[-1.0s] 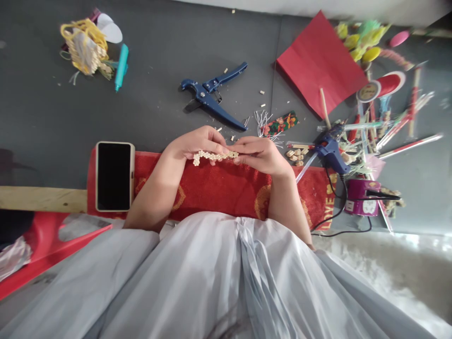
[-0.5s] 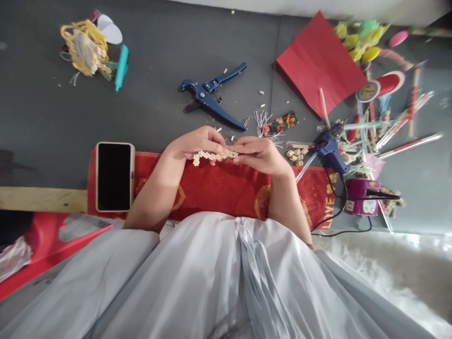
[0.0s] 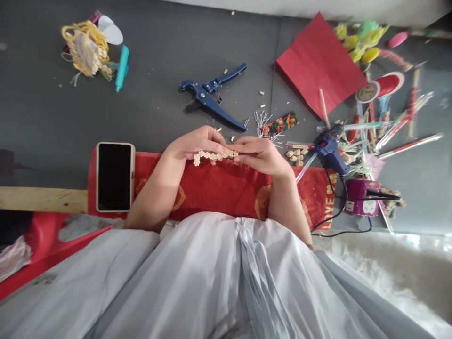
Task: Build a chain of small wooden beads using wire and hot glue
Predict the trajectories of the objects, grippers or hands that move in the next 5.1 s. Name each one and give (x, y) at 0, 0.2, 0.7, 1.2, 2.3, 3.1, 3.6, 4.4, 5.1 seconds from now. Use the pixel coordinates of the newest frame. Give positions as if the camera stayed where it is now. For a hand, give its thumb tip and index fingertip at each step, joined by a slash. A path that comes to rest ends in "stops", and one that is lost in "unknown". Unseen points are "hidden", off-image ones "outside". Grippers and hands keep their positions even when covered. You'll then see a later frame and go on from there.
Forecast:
wooden bead chain: (214, 156) (214, 156) (214, 155) (215, 156) (218, 150) (218, 150) (216, 150) (218, 151) (234, 129)
left hand: (223, 155)/(224, 155) (222, 154)/(225, 155) (225, 155)/(225, 155) (224, 154)/(225, 154) (233, 148)/(230, 148) (231, 149)/(227, 148) (227, 149)/(225, 148) (235, 151)/(227, 146) (227, 115)/(227, 120)
right hand: (232, 161)/(220, 149) (232, 161)/(220, 148) (232, 161)/(220, 148) (232, 162)/(220, 149) (234, 152)/(223, 137) (229, 154)/(235, 143) (228, 156)/(238, 150) (229, 158)/(240, 152) (244, 135)/(257, 137)

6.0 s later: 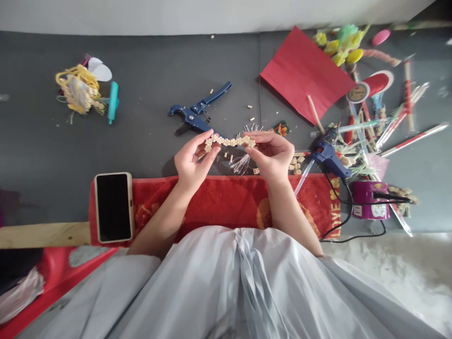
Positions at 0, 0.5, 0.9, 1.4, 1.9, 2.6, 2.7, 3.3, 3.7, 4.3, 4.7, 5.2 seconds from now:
left hand: (219, 147)/(213, 133) (221, 157)/(216, 132) (222, 158)/(216, 130) (218, 160)/(214, 128) (216, 154)/(211, 139) (216, 149)/(202, 140) stops
right hand: (244, 149)/(250, 142) (245, 149)/(251, 141) (244, 151)/(253, 141) (246, 150)/(256, 140) (245, 148)/(253, 137) (244, 148)/(250, 136) (244, 147)/(251, 136) (246, 145)/(249, 134) (246, 145)/(250, 133) (248, 146)/(254, 139) stops

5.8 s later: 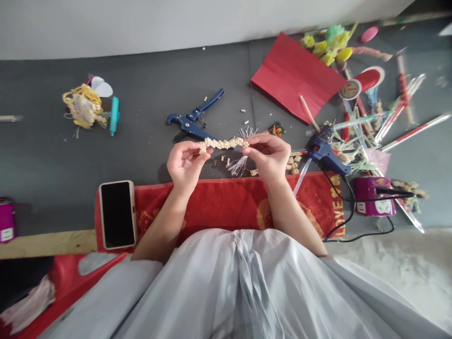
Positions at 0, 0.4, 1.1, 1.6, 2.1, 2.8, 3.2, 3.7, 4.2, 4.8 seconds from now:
wooden bead chain: (224, 144) (224, 144) (224, 144) (226, 143) (228, 152) (226, 172) (224, 175) (222, 171) (215, 171) (219, 177)
small wooden bead cluster: hidden hidden hidden hidden hidden (232, 157) (237, 151) (235, 149) (232, 166) (256, 170)
left hand: (210, 156)/(199, 148) (209, 155)/(196, 148) (210, 154)/(198, 148) (213, 154)/(199, 145) (221, 156)/(220, 147) (231, 162)/(228, 166) (228, 161)/(229, 167) (227, 159)/(231, 163) (226, 155)/(224, 163) (231, 164)/(230, 170)
right hand: (240, 151)/(248, 144) (241, 153)/(246, 146) (244, 152)/(248, 144) (242, 147)/(247, 142) (239, 147)/(245, 140) (227, 161)/(230, 154) (234, 155)/(234, 148) (233, 151)/(232, 145) (230, 168)/(227, 168) (325, 160)/(332, 146)

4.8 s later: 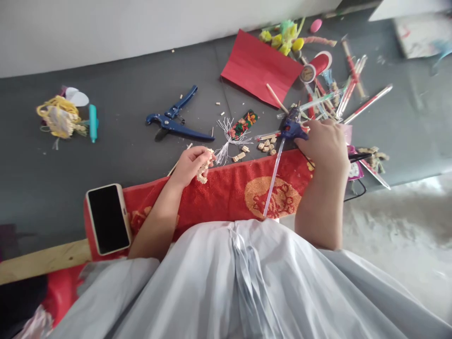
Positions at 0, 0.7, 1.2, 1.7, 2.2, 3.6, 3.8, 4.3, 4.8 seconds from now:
wooden bead chain: (204, 167) (204, 168) (222, 165) (292, 102) hidden (197, 157) stops
blue hot glue gun: (293, 127) (315, 123) (302, 130) (314, 125) (350, 120) (237, 151) (235, 150) (239, 151) (240, 150)
loose pale glue stick: (278, 99) (278, 99) (278, 99) (288, 91) hidden (280, 91) stops
left hand: (212, 152)/(213, 160) (215, 153)/(214, 160) (235, 148)/(231, 156) (306, 89)/(297, 105) unknown
right hand: (297, 139)/(302, 126) (308, 141)/(310, 128) (298, 145)/(299, 131) (304, 142)/(303, 129) (325, 141)/(327, 127) (251, 156)/(232, 169) (252, 157)/(234, 172) (255, 159)/(236, 170) (255, 160)/(239, 173)

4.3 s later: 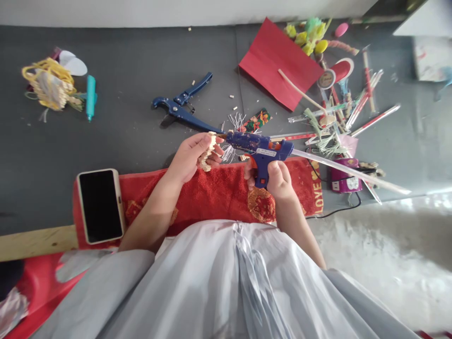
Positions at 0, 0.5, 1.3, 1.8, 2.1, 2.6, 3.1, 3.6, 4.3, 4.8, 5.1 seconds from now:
blue hot glue gun: (261, 150) (262, 150) (265, 150) (296, 136) (307, 131) (299, 131) (301, 135) stops
small wooden bead cluster: (245, 155) (245, 155) (245, 155) (245, 155) (245, 155) (245, 155) (243, 156) (244, 152) (235, 145) (230, 154) (220, 153)
left hand: (218, 133)/(215, 146) (218, 134)/(216, 146) (218, 134)/(219, 145) (218, 135)/(220, 142) (219, 136)/(219, 136) (218, 135)/(217, 138) (215, 132)/(213, 138) (214, 131)/(213, 138) (220, 140)/(218, 143) (214, 134)/(212, 139) (212, 132)/(210, 138)

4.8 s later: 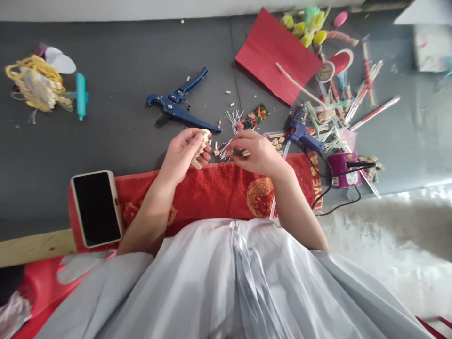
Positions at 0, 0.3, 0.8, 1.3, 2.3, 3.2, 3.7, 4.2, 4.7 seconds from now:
wooden bead chain: (201, 148) (201, 148) (201, 150) (203, 152) (205, 156) (207, 158) (207, 160) (200, 157) (200, 157)
small wooden bead cluster: (228, 153) (218, 151) (224, 148) (225, 144) (217, 140) (218, 145) (219, 147) (211, 146) (212, 144)
left hand: (211, 132)/(209, 137) (209, 130)/(206, 136) (211, 131)/(208, 138) (213, 136)/(208, 141) (216, 142)/(212, 146) (219, 147)/(213, 149) (222, 149)/(215, 150) (217, 147)/(208, 149) (219, 145)/(207, 149)
right hand: (231, 153)/(225, 154) (220, 154)/(214, 154) (224, 150)/(224, 147) (226, 147)/(225, 143) (219, 145)/(218, 139) (220, 147)/(219, 145) (220, 156)/(221, 147) (213, 150)/(213, 146) (214, 149)/(212, 146)

